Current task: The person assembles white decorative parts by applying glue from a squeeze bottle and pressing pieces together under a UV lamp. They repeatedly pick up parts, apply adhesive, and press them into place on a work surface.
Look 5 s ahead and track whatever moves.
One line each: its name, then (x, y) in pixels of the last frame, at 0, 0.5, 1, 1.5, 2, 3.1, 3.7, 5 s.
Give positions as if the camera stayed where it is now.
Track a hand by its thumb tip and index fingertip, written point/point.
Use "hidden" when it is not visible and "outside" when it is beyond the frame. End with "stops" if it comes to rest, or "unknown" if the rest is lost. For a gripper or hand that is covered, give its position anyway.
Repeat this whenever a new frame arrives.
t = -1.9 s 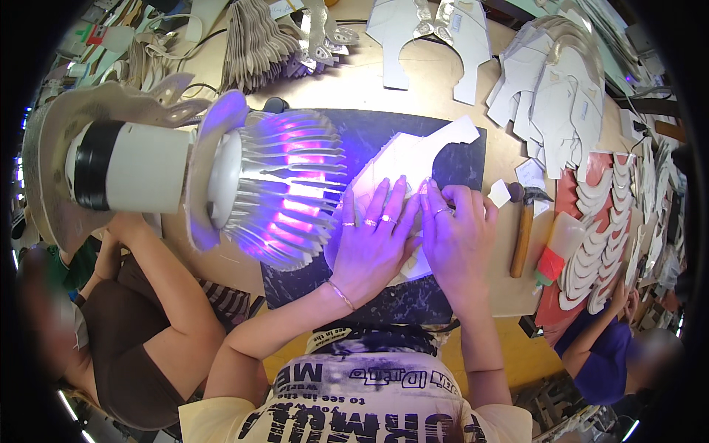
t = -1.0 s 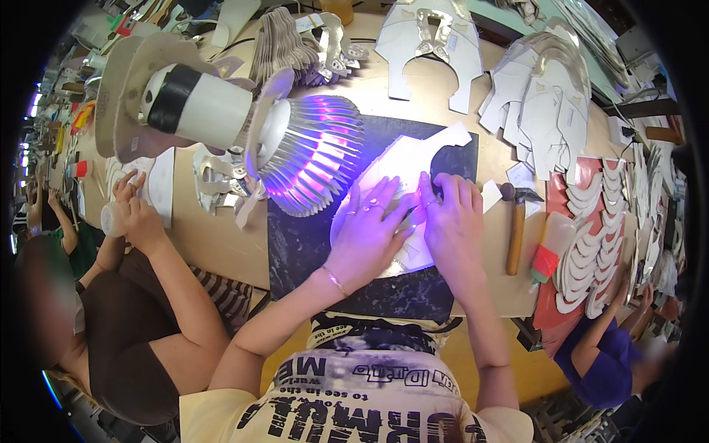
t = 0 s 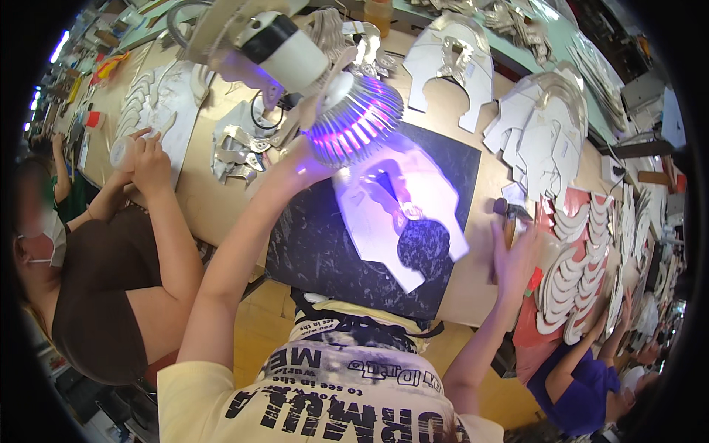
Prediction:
white shoe upper with metallic trim: (397, 205) (398, 204) (398, 204) (398, 204) (398, 204) (390, 207) (449, 64) (449, 64)
plain white shoe upper: (551, 135) (551, 135) (551, 135) (551, 135) (551, 135) (551, 135) (565, 132) (417, 213)
wooden-handled hammer: (508, 227) (487, 239) (440, 224) (456, 200) (425, 199) (508, 234) stops
left hand: (360, 145)/(381, 131) (358, 263)/(376, 239) (237, 128)/(240, 106) (217, 113)/(216, 98) (220, 107)/(220, 92) (249, 115)/(247, 99) (311, 259)/(342, 242) (378, 211)/(381, 182)
right hand: (497, 221)/(521, 218) (470, 258)/(486, 237) (442, 244)/(449, 211) (449, 223)/(458, 188) (430, 223)/(432, 186) (436, 203)/(463, 185) (520, 61)/(545, 58) (508, 205)/(524, 199)

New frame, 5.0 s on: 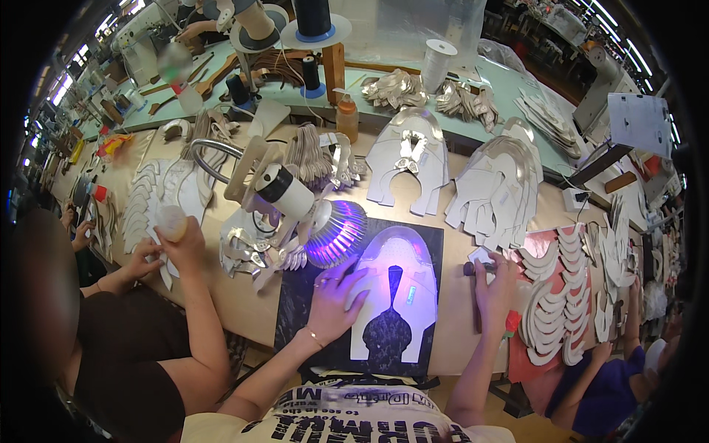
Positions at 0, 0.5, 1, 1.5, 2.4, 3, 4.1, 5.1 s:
glue squeeze bottle with red band: (517, 308) (517, 308) (517, 308) (534, 298) (448, 246) (433, 260) (458, 268) (429, 262)
left hand: (364, 293)/(363, 269) (393, 300)/(392, 264) (310, 259)/(303, 240) (367, 286)/(362, 264) (367, 294)/(364, 270) stops
right hand: (476, 266)/(490, 257) (476, 293)/(488, 292) (484, 272)/(508, 265) (510, 295)/(519, 286) (418, 244)/(434, 237) (400, 261)/(416, 251) (429, 263)/(441, 258) (395, 265)/(409, 258)

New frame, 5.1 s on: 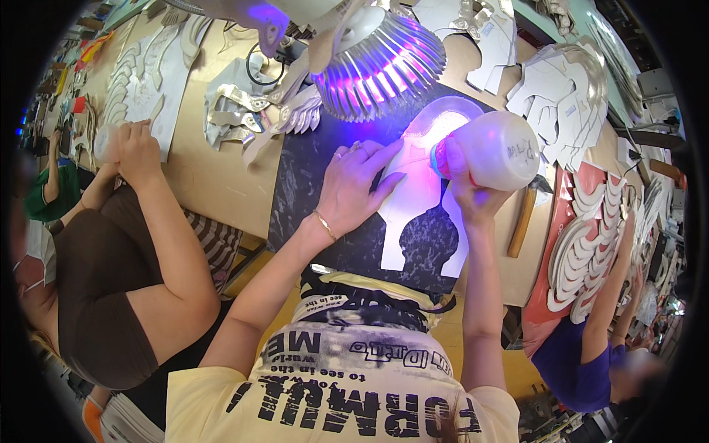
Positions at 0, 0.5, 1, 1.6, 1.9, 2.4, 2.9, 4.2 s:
glue squeeze bottle with red band: (490, 153) (491, 164) (493, 182) (536, 184) (517, 164) (504, 192) (508, 210) (556, 180)
right hand: (444, 145)/(464, 139) (448, 157)/(464, 149) (445, 176)/(454, 165) (499, 169)/(527, 163) (473, 152)/(498, 143) (459, 185)/(477, 175) (468, 199)/(488, 187) (537, 159)/(555, 160)

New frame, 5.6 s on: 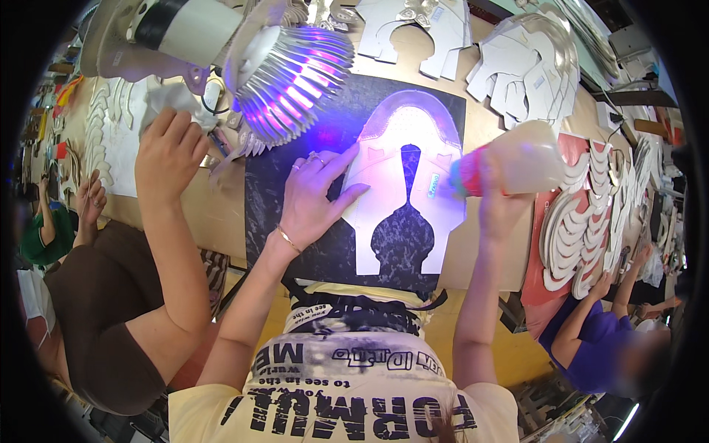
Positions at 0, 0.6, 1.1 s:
plain white shoe upper: (408, 177) (408, 180) (398, 196)
glue squeeze bottle with red band: (513, 163) (475, 194) (538, 201)
left hand: (363, 189)/(356, 146) (364, 188)/(355, 146) (308, 160)/(298, 138)
right hand: (481, 157)/(502, 147) (427, 199)/(451, 177) (535, 193)/(555, 185)

